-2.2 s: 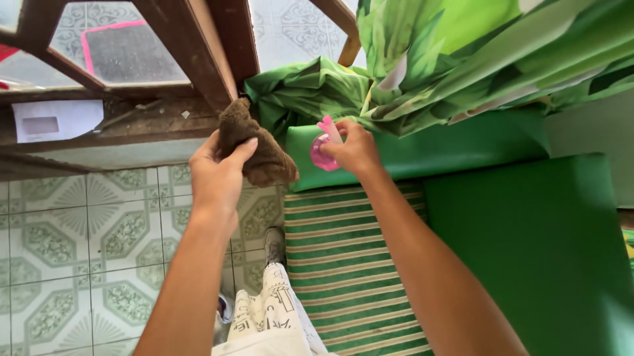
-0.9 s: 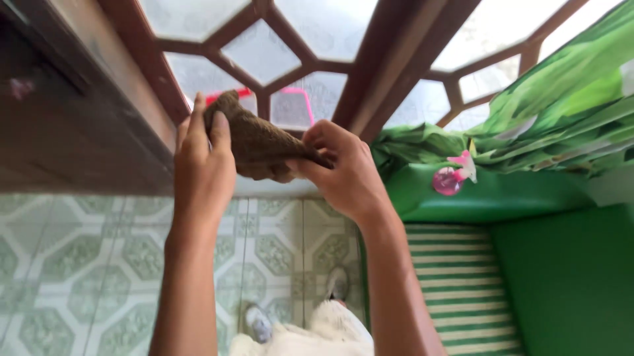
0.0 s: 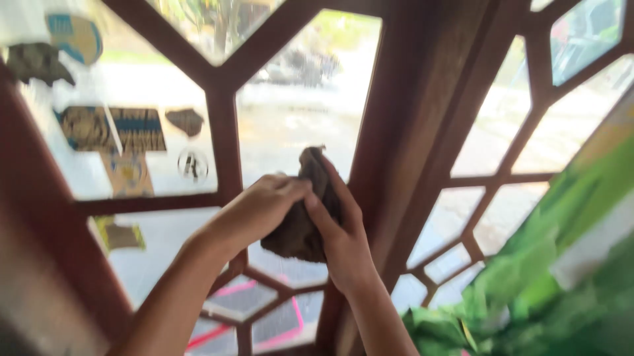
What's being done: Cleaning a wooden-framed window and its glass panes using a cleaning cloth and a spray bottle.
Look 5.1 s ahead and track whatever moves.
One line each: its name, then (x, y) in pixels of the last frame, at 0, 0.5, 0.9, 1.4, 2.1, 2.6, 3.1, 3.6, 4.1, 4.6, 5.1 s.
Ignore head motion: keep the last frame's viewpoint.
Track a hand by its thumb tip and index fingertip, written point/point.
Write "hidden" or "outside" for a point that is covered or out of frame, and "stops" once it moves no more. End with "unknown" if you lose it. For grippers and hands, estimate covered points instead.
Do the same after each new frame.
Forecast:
brown cleaning cloth: (305, 213) (326, 115) (324, 95) (332, 68) (334, 66) (342, 81) (352, 78) (343, 65) (328, 69) (328, 77) (317, 96)
left hand: (309, 182)/(313, 203) (267, 107)/(281, 52) (267, 92)/(287, 39) (304, 41)/(337, 9) (304, 43)/(327, 19) (300, 45)/(327, 13) (296, 42)/(328, 15) (293, 50)/(328, 13) (308, 56)/(335, 21) (306, 50)/(333, 15) (247, 119)/(266, 37)
right hand: (310, 197)/(321, 158) (333, 111)/(343, 80) (316, 92)/(337, 68) (330, 61)/(340, 43) (336, 61)/(342, 42) (339, 75)/(342, 59) (347, 72)/(352, 54) (339, 51)/(361, 36) (327, 54)/(340, 43) (324, 67)/(332, 56) (311, 89)/(314, 76)

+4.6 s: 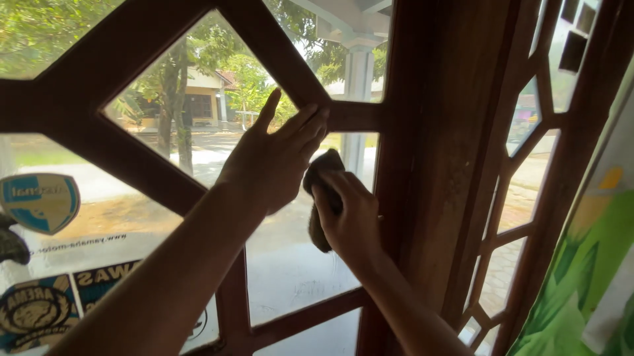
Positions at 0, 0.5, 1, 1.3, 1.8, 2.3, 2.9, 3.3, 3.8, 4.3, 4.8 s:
brown cleaning cloth: (323, 193) (313, 215) (313, 217) (309, 226) (345, 189) (349, 181) (365, 198) (365, 197) (339, 202) (304, 217) (264, 247)
left hand: (293, 166)/(319, 128) (228, 259)/(248, 162) (237, 261)/(250, 173) (262, 230)/(266, 159) (290, 188)/(301, 134) (326, 184)/(338, 141) (337, 180)/(342, 134) (330, 175)/(341, 132) (290, 192)/(310, 152) (241, 266)/(244, 188) (221, 247)/(239, 192)
right hand: (317, 184)/(324, 170) (305, 209)/(306, 193) (299, 219)/(303, 205) (301, 224)/(302, 207) (337, 181)/(336, 170) (356, 159)/(366, 151) (362, 187)/(368, 172) (363, 190)/(363, 171) (338, 211)/(333, 205) (293, 218)/(295, 195) (255, 239)/(261, 221)

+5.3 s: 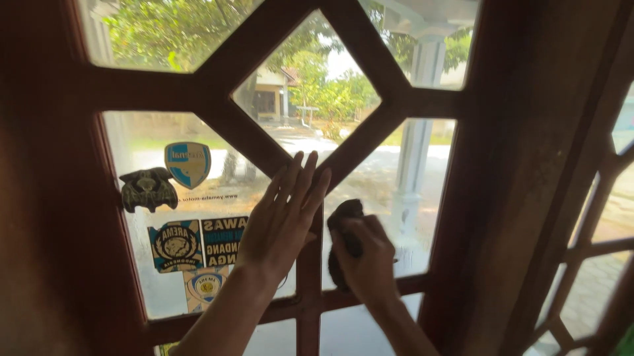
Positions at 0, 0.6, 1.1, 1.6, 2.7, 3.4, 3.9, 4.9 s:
brown cleaning cloth: (345, 239) (352, 239) (348, 257) (348, 279) (361, 267) (352, 282) (368, 257) (370, 263)
left hand: (317, 238)/(327, 166) (314, 248)/(324, 176) (322, 252)/(333, 179) (328, 290)/(325, 212) (312, 297)/(313, 219) (308, 286)/(312, 220) stops
right hand: (333, 231)/(339, 217) (346, 229)/(357, 217) (347, 251)/(351, 239) (344, 286)/(340, 272) (351, 272)/(352, 255) (347, 299)/(341, 283) (356, 276)/(353, 261) (358, 276)/(358, 261)

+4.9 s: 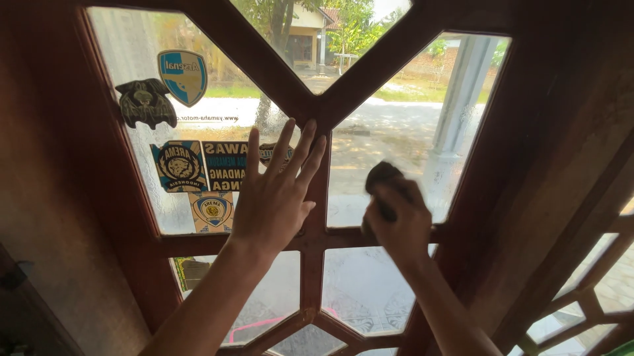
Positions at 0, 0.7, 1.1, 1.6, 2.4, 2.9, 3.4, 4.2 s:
brown cleaning cloth: (383, 194) (349, 227) (367, 192) (409, 160) (422, 142) (450, 158) (447, 163) (449, 142)
left hand: (313, 208)/(324, 140) (354, 218)/(330, 171) (368, 188)/(367, 156) (404, 156)/(426, 134) (420, 133)/(439, 110) (449, 154)/(466, 128) (447, 158)/(460, 133) (459, 116)/(467, 97)
right hand: (369, 205)/(371, 190) (379, 210)/(364, 191) (406, 206)/(407, 188) (475, 158)/(492, 123) (555, 155)/outside (551, 158)/(612, 113) (553, 158)/(607, 105) (551, 165)/(596, 112)

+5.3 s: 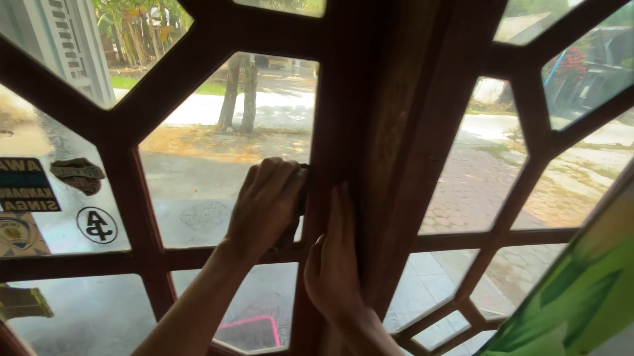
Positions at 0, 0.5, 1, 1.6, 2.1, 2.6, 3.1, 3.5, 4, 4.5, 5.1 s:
brown cleaning cloth: (292, 208) (261, 214) (246, 221) (234, 227) (218, 231) (193, 219) (187, 200) (152, 197) (159, 224) (181, 225) (184, 227)
left hand: (297, 186)/(303, 169) (277, 215)/(289, 203) (251, 238)/(258, 196) (238, 241)/(212, 227) (210, 249)/(198, 230) (181, 239)/(175, 226) (118, 213)/(116, 196) (132, 227)/(104, 181) (135, 228)/(110, 178) (121, 228)/(101, 176) (118, 244)/(99, 186)
right hand: (322, 240)/(331, 195) (300, 243)/(316, 204) (233, 242)/(269, 202) (234, 246)/(259, 210) (221, 251)/(235, 220) (180, 234)/(208, 206) (183, 210)/(202, 176) (148, 215)/(144, 182) (169, 245)/(149, 222) (190, 248)/(156, 243) (202, 250)/(181, 242)

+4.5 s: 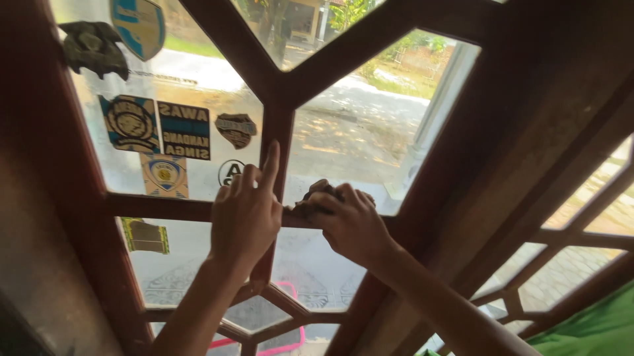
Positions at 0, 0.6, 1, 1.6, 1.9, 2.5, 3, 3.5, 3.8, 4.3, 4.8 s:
brown cleaning cloth: (322, 201) (316, 203) (373, 213) (423, 135) (432, 114) (452, 80) (376, 194) (388, 102) (355, 202) (381, 76) (349, 172)
left hand: (271, 195)/(271, 145) (274, 210)/(275, 154) (288, 211)/(290, 154) (334, 183)/(336, 121) (363, 161)/(364, 105) (370, 139)/(373, 87) (359, 137)/(364, 85) (351, 137)/(356, 78) (321, 148)/(328, 90) (295, 135)/(294, 85) (246, 154)/(248, 109)
right hand: (327, 224)/(301, 214) (330, 227)/(313, 217) (385, 236)/(369, 225) (420, 159)/(423, 134) (420, 136)/(430, 106) (447, 94)/(465, 69) (375, 218)/(370, 194) (390, 124)/(377, 98) (363, 222)/(349, 220) (368, 112)/(360, 88) (359, 196)/(343, 184)

